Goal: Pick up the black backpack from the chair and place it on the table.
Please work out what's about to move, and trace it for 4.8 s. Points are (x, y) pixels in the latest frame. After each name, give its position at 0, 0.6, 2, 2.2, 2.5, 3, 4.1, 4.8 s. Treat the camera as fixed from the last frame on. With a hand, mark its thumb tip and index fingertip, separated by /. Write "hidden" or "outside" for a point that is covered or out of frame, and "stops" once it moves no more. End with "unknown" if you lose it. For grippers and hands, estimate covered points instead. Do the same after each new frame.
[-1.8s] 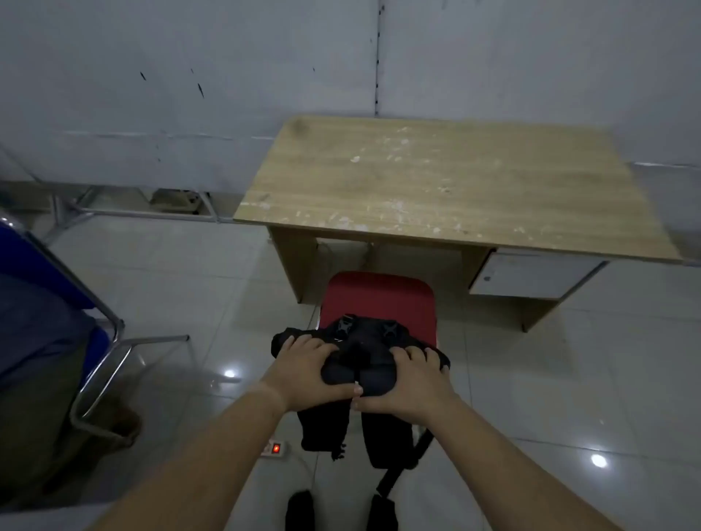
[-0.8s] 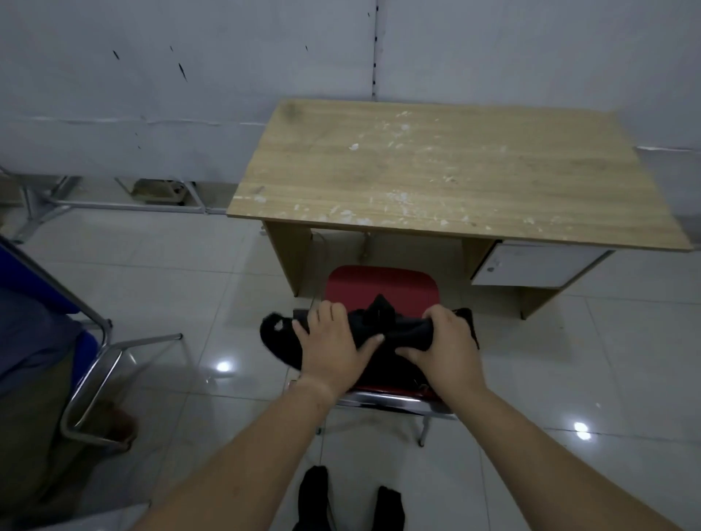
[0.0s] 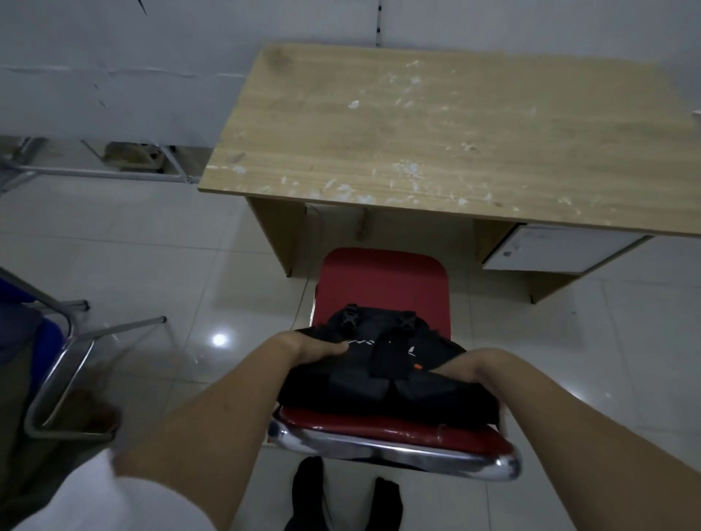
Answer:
black backpack: (386, 363) (388, 331) (40, 20) outside outside outside (308, 86) outside
left hand: (355, 353)/(322, 356) (327, 288)/(323, 299) outside outside outside outside (264, 75)/(264, 80) outside
right hand: (408, 377)/(436, 379) (446, 302)/(442, 313) outside outside outside outside (330, 90)/(353, 83) outside

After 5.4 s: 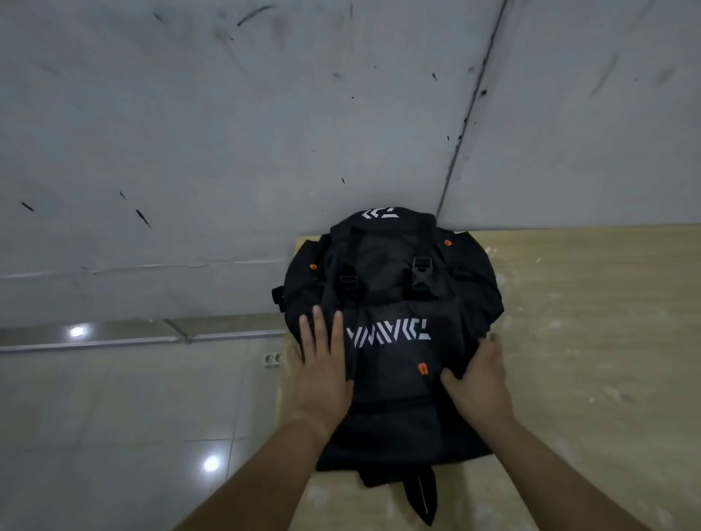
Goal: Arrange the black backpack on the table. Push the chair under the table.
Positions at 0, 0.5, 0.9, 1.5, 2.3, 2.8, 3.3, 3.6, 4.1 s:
black backpack: (392, 337) (391, 340) (387, 305) (384, 302) stops
left hand: (355, 373)/(332, 311) (387, 340)/(365, 293) (380, 300)/(361, 262) (374, 324)/(348, 284) outside/(386, 478) outside unknown
right hand: (443, 371)/(473, 344) (399, 336)/(438, 289) (395, 295)/(424, 256) (401, 319)/(430, 279) outside/(484, 457) outside unknown

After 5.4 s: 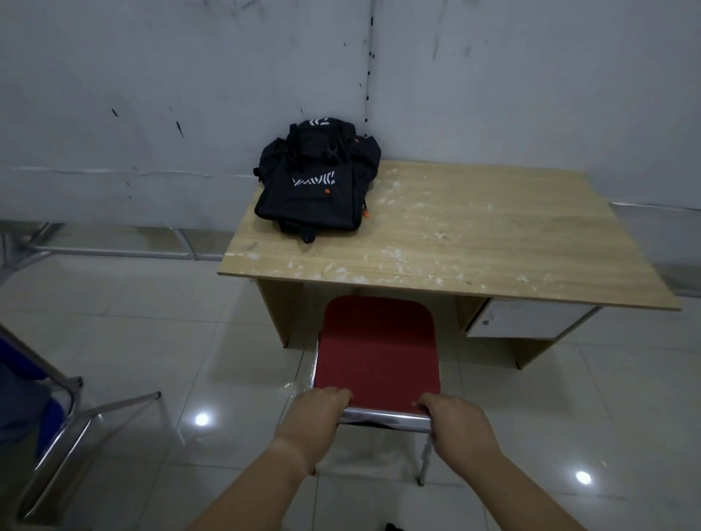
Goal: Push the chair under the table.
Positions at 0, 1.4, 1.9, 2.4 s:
red chair with chrome frame: (377, 367) (384, 347) (388, 338) (389, 327)
left hand: (330, 410)/(347, 402) (334, 293)/(348, 285) (344, 281)/(353, 277) (368, 248)/(359, 264)
right hand: (443, 426)/(422, 410) (425, 303)/(407, 290) (426, 304)/(417, 293) (417, 263)/(435, 249)

